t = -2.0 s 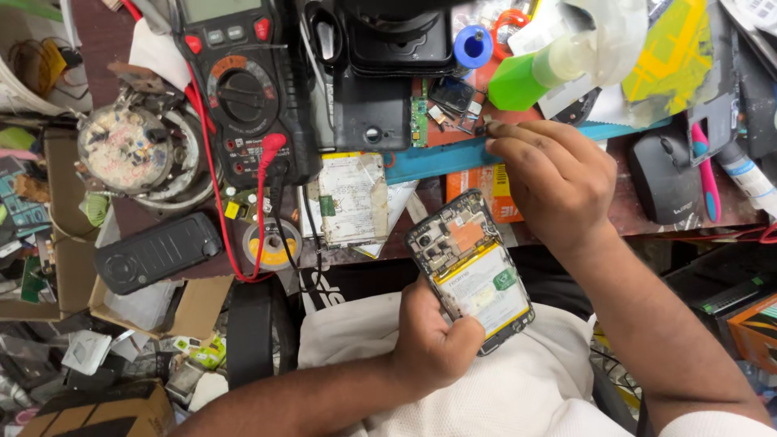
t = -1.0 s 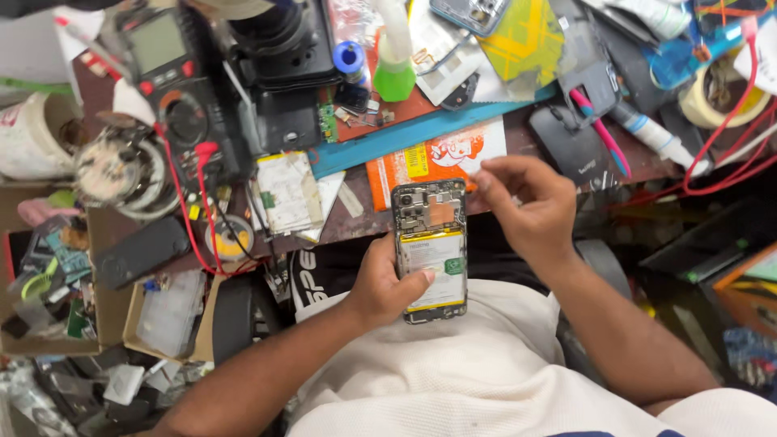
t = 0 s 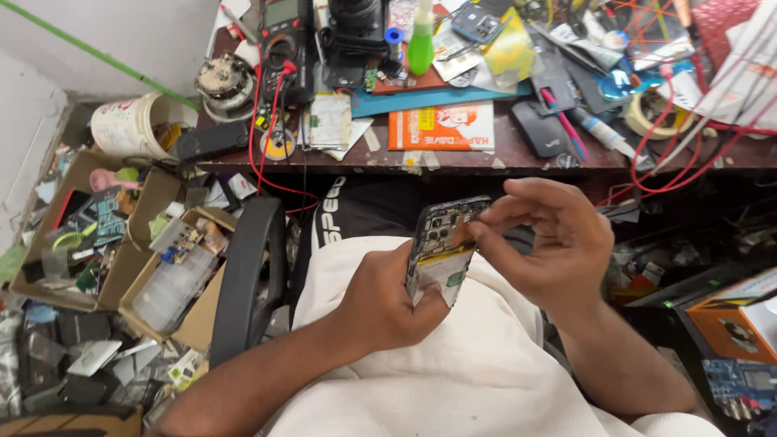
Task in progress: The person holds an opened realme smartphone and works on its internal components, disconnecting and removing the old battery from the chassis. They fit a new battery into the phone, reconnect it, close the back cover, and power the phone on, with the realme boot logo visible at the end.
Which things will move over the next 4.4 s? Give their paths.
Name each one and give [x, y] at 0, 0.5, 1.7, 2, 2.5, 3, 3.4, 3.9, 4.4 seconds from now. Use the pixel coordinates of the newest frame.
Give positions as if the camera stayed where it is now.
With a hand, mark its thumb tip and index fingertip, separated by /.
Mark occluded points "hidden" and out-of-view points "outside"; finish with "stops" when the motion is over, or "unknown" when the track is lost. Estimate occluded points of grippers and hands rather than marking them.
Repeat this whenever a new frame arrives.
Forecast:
opened realme smartphone: [442, 252] [452, 271] [414, 233] [413, 232] [398, 223] [405, 225] [406, 225] [411, 231] [414, 230]
phone motherboard with copper shield: [449, 226] hidden hidden [421, 218] [406, 190] [412, 205] [415, 212] hidden hidden
left hand: [434, 287]/[443, 257] [428, 308]/[446, 256] [398, 262]/[412, 217] [397, 263]/[411, 223] [389, 250]/[401, 220] [393, 252]/[401, 226] [394, 254]/[406, 216] [393, 256]/[411, 211] [391, 255]/[411, 211]
right hand: [480, 230]/[516, 183] [487, 259]/[546, 185] [445, 219]/[489, 181] [448, 222]/[499, 198] [451, 227]/[493, 215] [448, 237]/[495, 202] [424, 224]/[448, 207] [423, 235]/[457, 204] [425, 228]/[462, 205]

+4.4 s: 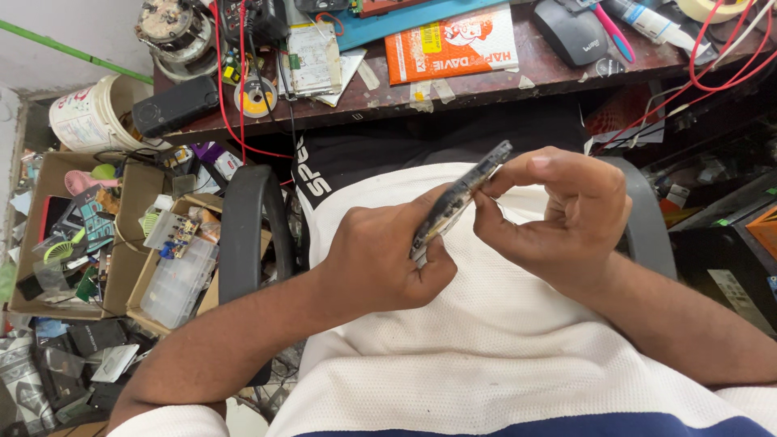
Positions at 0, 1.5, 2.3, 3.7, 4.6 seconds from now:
opened realme smartphone: [459, 204] [430, 201] [453, 217] [443, 229] [439, 224]
phone motherboard with copper shield: hidden [430, 144] [459, 172] [452, 210] [444, 208]
left hand: [431, 241]/[454, 179] [423, 231]/[441, 184] [449, 238]/[456, 209] [453, 264]/[448, 174] [451, 252]/[453, 194]
right hand: [473, 198]/[540, 160] [480, 189]/[504, 160] [487, 203]/[506, 193] [466, 253]/[521, 135] [463, 244]/[502, 130]

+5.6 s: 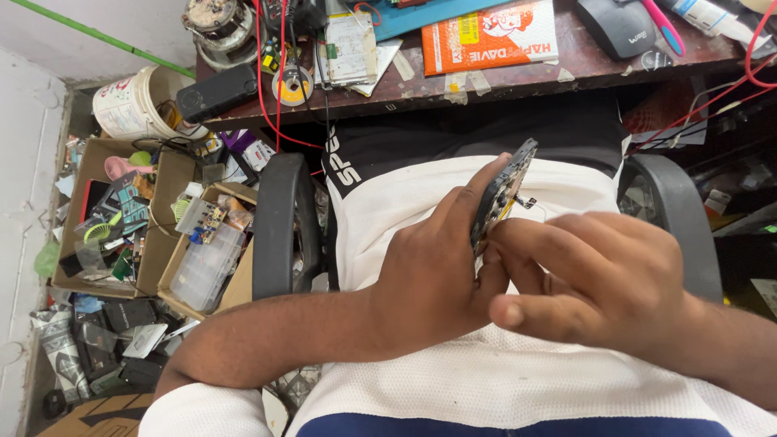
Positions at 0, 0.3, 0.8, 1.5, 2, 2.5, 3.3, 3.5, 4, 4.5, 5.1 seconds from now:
opened realme smartphone: [499, 200] [508, 198] [465, 209] [457, 213] [458, 220] [447, 220] [444, 219] [443, 220] [444, 220] [445, 228] [463, 229]
phone motherboard with copper shield: hidden hidden [469, 156] [459, 165] [458, 174] [441, 177] [441, 179] [438, 179] [439, 180] [441, 194] [464, 200]
left hand: [495, 253]/[499, 152] [498, 258]/[508, 159] [453, 189]/[473, 173] [460, 192]/[469, 174] [460, 207]/[464, 188] [436, 204]/[448, 183] [431, 208]/[445, 187] [429, 209]/[443, 185] [430, 210]/[447, 188] [428, 223]/[434, 189] [461, 225]/[468, 191]
right hand: [487, 273]/[467, 297] [506, 251]/[467, 306] [589, 169]/[656, 120] [532, 202]/[509, 199] [546, 206]/[504, 204] [518, 219]/[485, 219] [513, 222]/[479, 220] [511, 224]/[478, 222] [510, 222]/[479, 221] [504, 232]/[476, 230] [618, 225]/[660, 59]

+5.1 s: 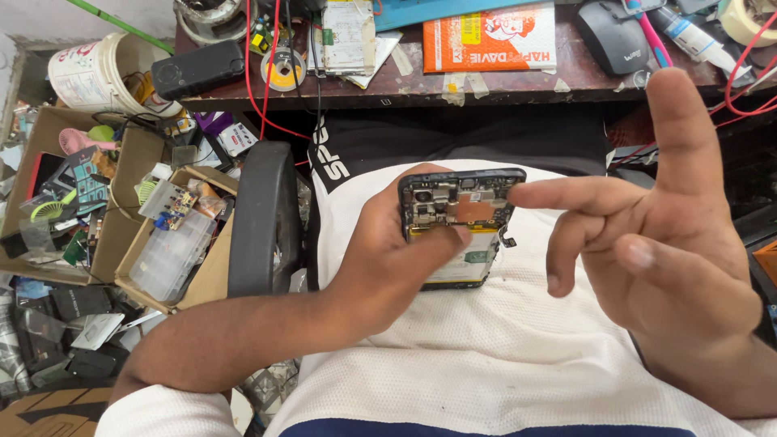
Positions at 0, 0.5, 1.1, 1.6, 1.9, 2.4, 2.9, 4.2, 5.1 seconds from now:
opened realme smartphone: [461, 233] [474, 228] [492, 216] [491, 213] [493, 215] [495, 213] [492, 209] [467, 193] [468, 210]
phone motherboard with copper shield: [464, 203] [476, 208] [497, 208] [495, 206] [498, 209] [498, 208] [495, 203] hidden hidden
left hand: [460, 229]/[469, 194] [481, 240]/[487, 202] [499, 239]/[494, 208] [497, 238]/[495, 201] [499, 238]/[495, 209] [503, 234]/[498, 206] [493, 237]/[499, 194] [498, 228]/[489, 190] [489, 246]/[482, 196]
right hand: [624, 239]/[675, 76] [592, 251]/[706, 82] [579, 197]/[568, 189] [587, 196]/[726, 76] [589, 189]/[711, 72] [590, 189]/[677, 89] [593, 192]/[665, 94] [476, 215]/[486, 199] [466, 221]/[443, 175]

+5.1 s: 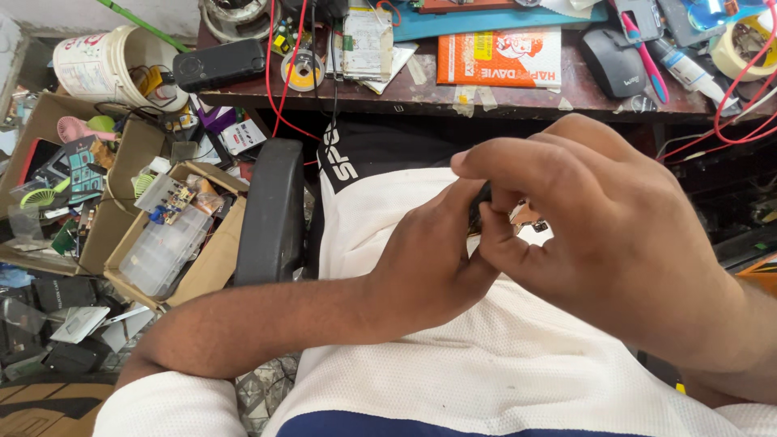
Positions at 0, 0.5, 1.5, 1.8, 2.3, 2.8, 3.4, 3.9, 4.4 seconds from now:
opened realme smartphone: [481, 209] [490, 217] [464, 215] [462, 202] [456, 211] stops
phone motherboard with copper shield: hidden [503, 184] [480, 150] [614, 81] [707, 201] [736, 277] [745, 290] [735, 281] [720, 281]
left hand: [498, 244]/[495, 196] [498, 217]/[482, 187] [484, 191]/[480, 146] [473, 201]/[475, 147] [467, 214]/[469, 162] [465, 210]/[467, 164] stops
right hand: [485, 214]/[472, 167] [539, 213]/[563, 145] [506, 168]/[519, 114] [621, 139]/[598, 89] [732, 257]/[623, 224] [761, 345]/[666, 295] [767, 357]/[671, 305] [753, 346]/[663, 299] [751, 345]/[655, 301]

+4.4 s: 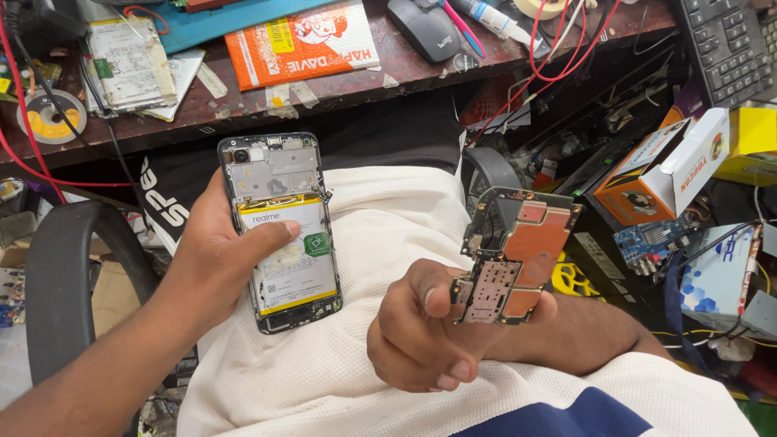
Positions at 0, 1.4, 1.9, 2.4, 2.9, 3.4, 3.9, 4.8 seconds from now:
opened realme smartphone: [280, 233] [301, 241] [307, 246] [306, 246] [303, 243] [299, 249] [293, 247] [296, 237]
phone motherboard with copper shield: [515, 256] [487, 117] [476, 122] [474, 119] [479, 119] [412, 124] [395, 152] [397, 149]
left hand: [292, 229]/[283, 177] [293, 253]/[288, 173] [279, 260]/[285, 187] [270, 265]/[283, 186] [272, 255]/[294, 187] [270, 253]/[292, 194] [269, 255]/[287, 196] [273, 239]/[286, 177]
right hand: [563, 306]/[446, 308] [486, 184]/[443, 138] [480, 184]/[433, 137] [477, 185]/[434, 142] [480, 185]/[438, 135] [426, 163]/[448, 108] [413, 186]/[431, 125] [414, 183]/[433, 119]

